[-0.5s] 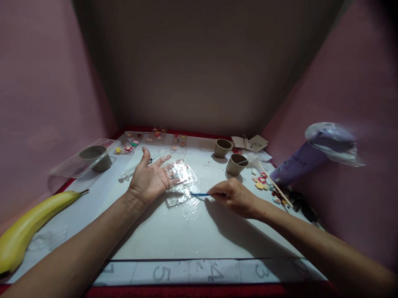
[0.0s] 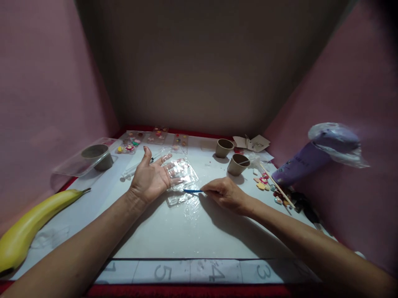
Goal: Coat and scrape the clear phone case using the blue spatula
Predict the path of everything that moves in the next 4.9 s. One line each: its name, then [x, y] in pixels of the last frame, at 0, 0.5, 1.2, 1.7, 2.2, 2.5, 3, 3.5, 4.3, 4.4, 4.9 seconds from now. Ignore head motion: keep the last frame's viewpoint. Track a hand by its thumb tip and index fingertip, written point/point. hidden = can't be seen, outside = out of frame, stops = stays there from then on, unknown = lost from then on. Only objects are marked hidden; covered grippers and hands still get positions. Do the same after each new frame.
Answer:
blue spatula: [195, 191] [202, 223] [217, 218] [201, 226] [209, 217] [189, 235] [212, 225] [214, 220] [194, 233] [217, 221] [214, 216]
right hand: [209, 191]/[201, 195] [225, 220]/[219, 228] [234, 230]/[225, 232] [220, 242]/[209, 247] [220, 234]/[215, 247] [210, 254]/[203, 263] [225, 240]/[221, 254] [224, 234]/[220, 249] [215, 252]/[205, 254] [231, 238]/[223, 249] [225, 231]/[219, 241]

